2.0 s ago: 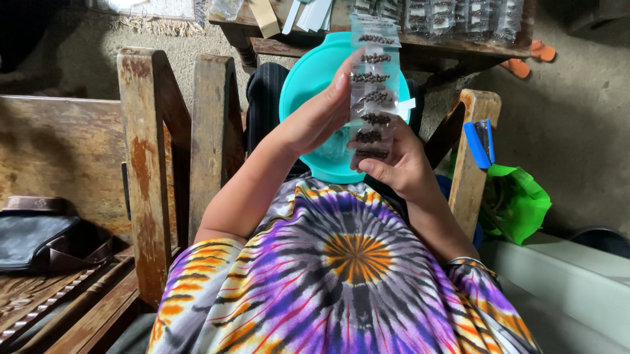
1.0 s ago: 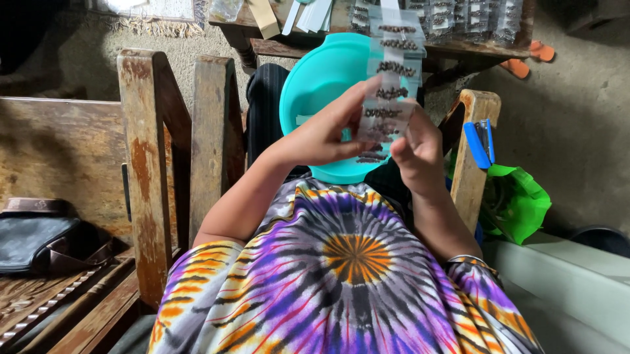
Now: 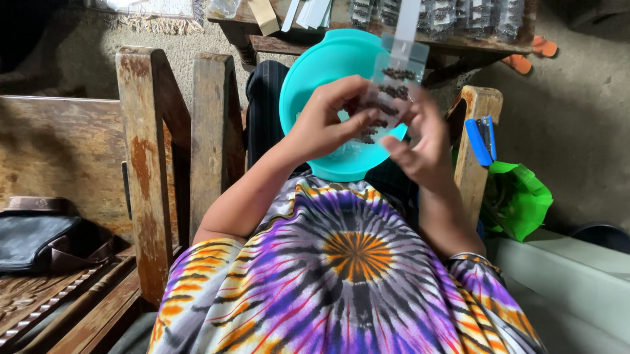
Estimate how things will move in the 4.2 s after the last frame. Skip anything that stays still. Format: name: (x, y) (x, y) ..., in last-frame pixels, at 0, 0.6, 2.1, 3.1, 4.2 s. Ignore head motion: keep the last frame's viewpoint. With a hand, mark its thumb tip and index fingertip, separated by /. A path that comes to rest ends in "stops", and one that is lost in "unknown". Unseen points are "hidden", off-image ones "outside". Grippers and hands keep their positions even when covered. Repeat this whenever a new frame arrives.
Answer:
white card strip with peppercorn sachets: (397, 75) (418, 67) (383, 85) (391, 80) (391, 80)
small clear peppercorn sachet: hidden hidden hidden (386, 120) (387, 94)
left hand: (377, 112)/(371, 105) (367, 109)/(370, 95) (353, 132)/(353, 138) (379, 114)/(382, 110) (383, 103)/(387, 79)
right hand: (373, 140)/(395, 90) (461, 37)/(472, 38) (426, 74)/(449, 59) (371, 124)/(373, 120) (386, 105)/(388, 108)

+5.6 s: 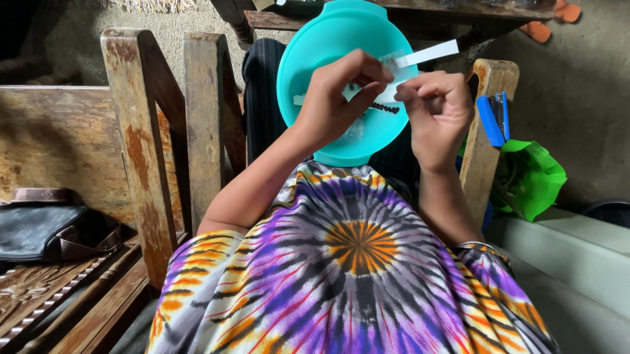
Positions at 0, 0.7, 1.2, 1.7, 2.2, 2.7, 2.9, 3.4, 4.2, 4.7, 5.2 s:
small clear peppercorn sachet: (387, 96) (388, 94) (387, 98) (381, 111) (385, 114) (380, 104) (390, 107) (390, 109) (389, 108) (384, 118) (381, 123)
left hand: (384, 82)/(385, 82) (380, 91)/(386, 73) (382, 91)/(382, 90) (380, 93)/(383, 89) (385, 101)/(392, 97) (363, 91)/(355, 98) (364, 78)/(370, 76) (389, 101)/(388, 101) (377, 103)/(374, 105) (386, 109)/(383, 110) (383, 113)/(381, 114)
right hand: (404, 87)/(423, 96) (403, 86)/(406, 82) (404, 93)/(404, 93) (401, 95)/(404, 93) (398, 104)/(400, 102) (398, 100)/(397, 107) (410, 101)/(413, 105) (401, 101)/(402, 101) (427, 96)/(418, 98) (399, 109)/(410, 104) (390, 112)/(401, 107)

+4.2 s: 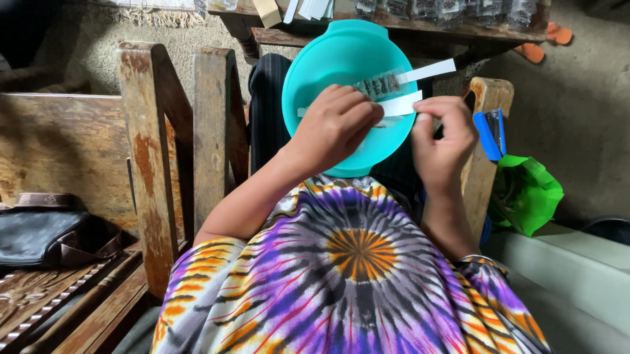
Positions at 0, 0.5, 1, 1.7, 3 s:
small clear peppercorn sachet: (391, 120) (386, 130) (383, 134) (385, 130) (381, 120)
left hand: (380, 114)/(376, 116) (388, 120)/(385, 121) (386, 124)/(383, 125) (373, 122)/(389, 121) (373, 112)/(375, 106)
right hand: (427, 110)/(419, 111) (401, 121)/(411, 117) (392, 124)/(402, 119) (406, 120)/(403, 121) (402, 116)/(400, 111)

